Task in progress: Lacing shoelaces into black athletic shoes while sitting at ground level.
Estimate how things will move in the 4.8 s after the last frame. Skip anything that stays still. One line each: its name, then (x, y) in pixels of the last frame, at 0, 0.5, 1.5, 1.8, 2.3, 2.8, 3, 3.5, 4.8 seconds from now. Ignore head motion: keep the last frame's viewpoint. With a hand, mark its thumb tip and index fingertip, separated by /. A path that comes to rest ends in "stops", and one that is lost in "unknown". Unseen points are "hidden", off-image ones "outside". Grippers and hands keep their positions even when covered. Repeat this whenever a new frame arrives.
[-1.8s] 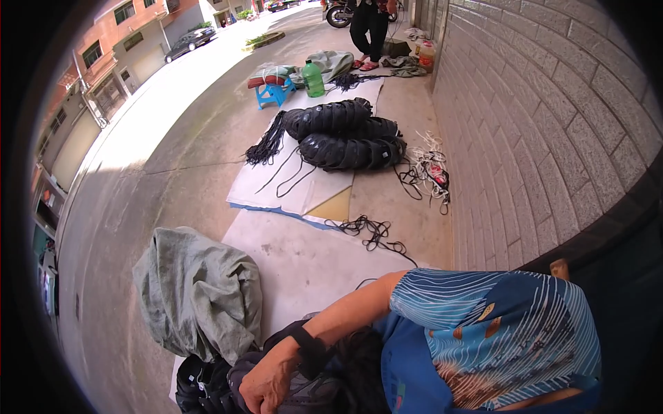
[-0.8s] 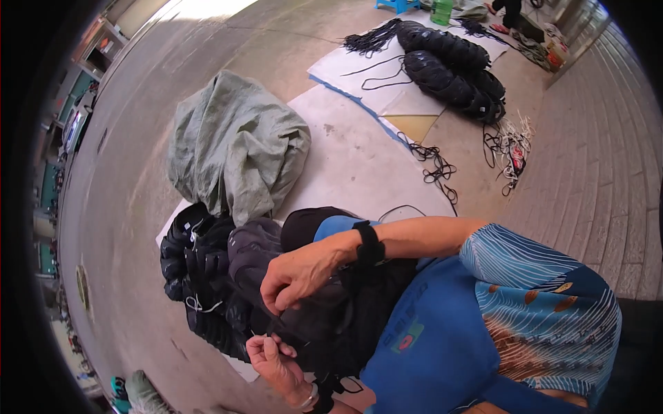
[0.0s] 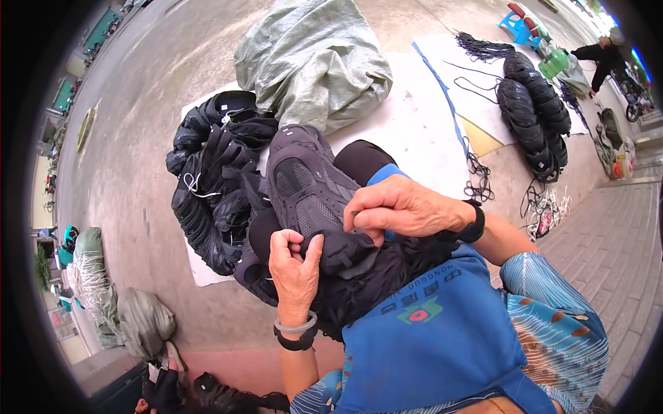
flat black shoelace: (347, 233) hidden hidden hidden (328, 191) (309, 203) (308, 203) (309, 203) (307, 260)
left hand: (317, 239)/(300, 241) (343, 259)/(315, 240) (347, 259)/(321, 241) (339, 260)/(313, 243) (264, 249)/(263, 242) (308, 210)/(299, 219) (310, 211)/(300, 219) (309, 211)/(301, 216) (274, 235)/(269, 214)
right hand: (361, 214)/(355, 223) (397, 182)/(386, 159) (351, 248)/(331, 203) (353, 253)/(340, 205) (341, 197)/(335, 192) (325, 202)/(326, 196) (325, 204)/(326, 197) (324, 201)/(325, 195) (349, 309)/(361, 308)

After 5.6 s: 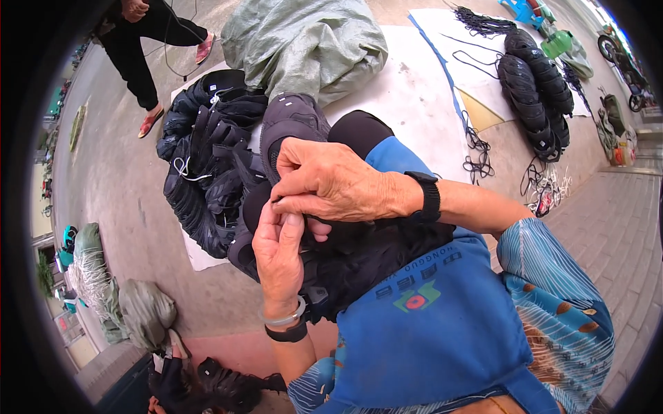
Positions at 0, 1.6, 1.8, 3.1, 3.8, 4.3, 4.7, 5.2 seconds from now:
dark gray mesh shoe upper: (295, 124) (307, 213) (294, 136) (294, 136) (302, 185) stops
flat black shoelace: (278, 205) (274, 263) (252, 221) (320, 178) (291, 180) (301, 174) (299, 176) (296, 180)
left hand: (293, 210)/(299, 194) (149, 397)/(134, 395) (267, 217)/(271, 205) (258, 235)/(253, 222) (265, 189)/(261, 195) (244, 214)/(246, 202) (273, 222)/(269, 210) (279, 207)/(278, 204)
right hand: (284, 210)/(275, 200) (295, 212)/(291, 198) (286, 227)/(268, 194) (423, 92)/(406, 84) (322, 163)/(322, 157) (347, 161)/(337, 147) (328, 165)/(330, 157) (324, 169)/(328, 159)

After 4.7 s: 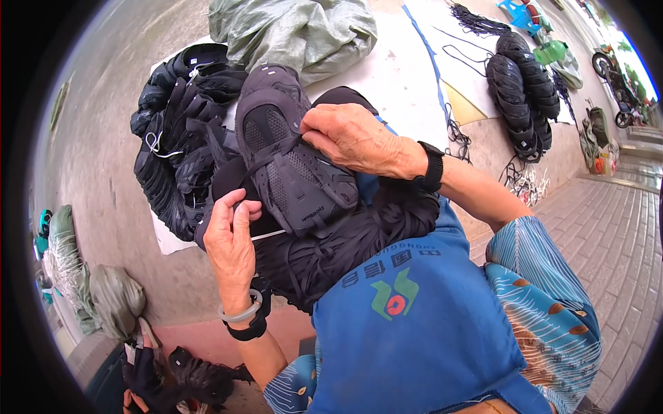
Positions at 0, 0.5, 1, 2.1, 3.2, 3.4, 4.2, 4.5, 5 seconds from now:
dark gray mesh shoe upper: (288, 153) (284, 156) (281, 155) (287, 144) (286, 138) (277, 144) (263, 153) (263, 145) (264, 152)
flat black shoelace: (276, 151) (272, 156) (273, 149) (299, 135) (292, 141) (280, 146) (277, 142) (281, 144) (273, 157)
left hand: (245, 201)/(241, 188) (251, 184)/(251, 181) (244, 165)/(242, 165) (285, 165)/(257, 149) (299, 153)/(266, 140) (293, 158)/(258, 147) (280, 172)/(260, 148) (274, 179)/(253, 151) (261, 181)/(260, 154)
right hand: (309, 141)/(311, 132) (303, 146)/(308, 135) (303, 136)/(310, 131) (326, 185)/(309, 139) (331, 162)/(316, 144) (315, 167)/(299, 151) (310, 153)/(306, 147) (286, 206)/(285, 189) (282, 170)/(288, 157)

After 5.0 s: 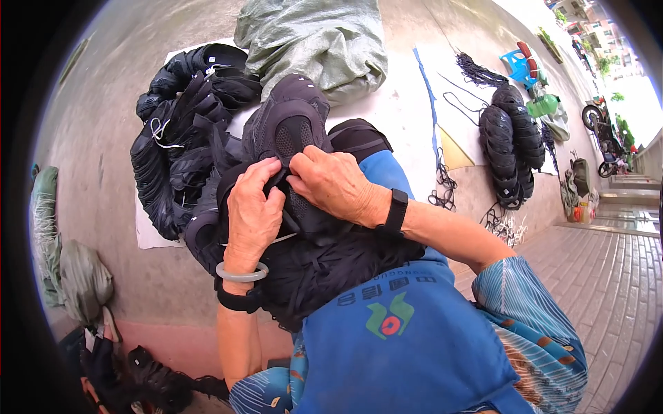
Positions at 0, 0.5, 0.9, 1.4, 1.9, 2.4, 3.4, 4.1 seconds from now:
dark gray mesh shoe upper: (296, 157) (292, 145) (296, 141) (291, 132) (293, 133) (298, 128) (343, 116) (335, 150)
flat black shoelace: (287, 168) (286, 161) hidden hidden hidden hidden hidden (355, 190)
left hand: (270, 189)/(275, 163) (284, 180)/(278, 157) (276, 176)/(274, 167) (276, 171)/(267, 161) (278, 173)/(271, 163) (281, 177)/(271, 167) (284, 174)/(312, 208) (400, 240)/(402, 263)
right hand: (293, 182)/(302, 172) (292, 173)/(302, 166) (290, 177)/(293, 169) (279, 175)/(284, 167) (278, 176)/(283, 168) (280, 176)/(286, 168) (374, 195)/(366, 193) (402, 191)/(392, 226)

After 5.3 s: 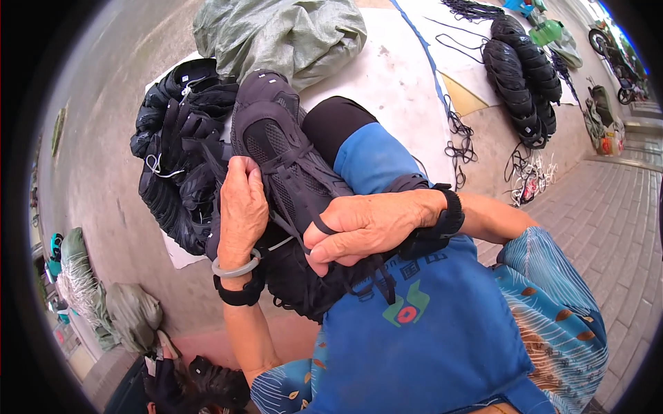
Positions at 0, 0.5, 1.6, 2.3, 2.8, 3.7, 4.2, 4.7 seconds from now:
flat black shoelace: (309, 202) (292, 216) (310, 226) (322, 227) (323, 230) (266, 228) (317, 219) (292, 196)
left hand: (258, 170)/(256, 172) (293, 184)/(303, 191) (330, 285)/(334, 291) (351, 280)/(350, 289) (353, 286)/(343, 297) (227, 355)/(247, 353) (370, 323)/(366, 321) (304, 230)/(316, 234)
right hand: (317, 259)/(339, 273) (321, 320)/(321, 306) (287, 179)/(284, 162) (268, 166)/(268, 154) (269, 155)/(264, 147) (403, 145)/(400, 134) (284, 191)/(280, 209) (319, 221)/(325, 211)

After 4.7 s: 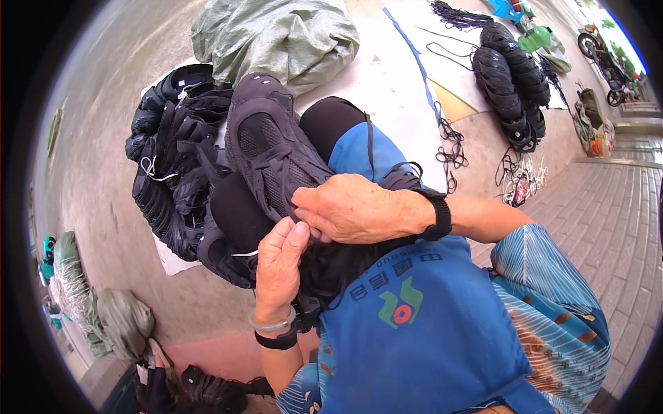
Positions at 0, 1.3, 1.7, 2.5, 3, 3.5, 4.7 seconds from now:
flat black shoelace: (287, 191) (280, 163) (294, 158) (290, 154) (286, 159) (280, 161) (289, 156)
left hand: (299, 224)/(311, 229) (142, 353)/(143, 343) (257, 206)/(251, 197) (231, 208)/(231, 192) (249, 200)/(249, 199) (246, 186)/(244, 185) (283, 187)/(254, 168)
right hand: (314, 217)/(320, 207) (366, 139)/(386, 139) (359, 167)/(352, 157) (343, 119)/(337, 113) (344, 158)/(337, 152) (321, 154)/(318, 150) (325, 189)/(320, 152)

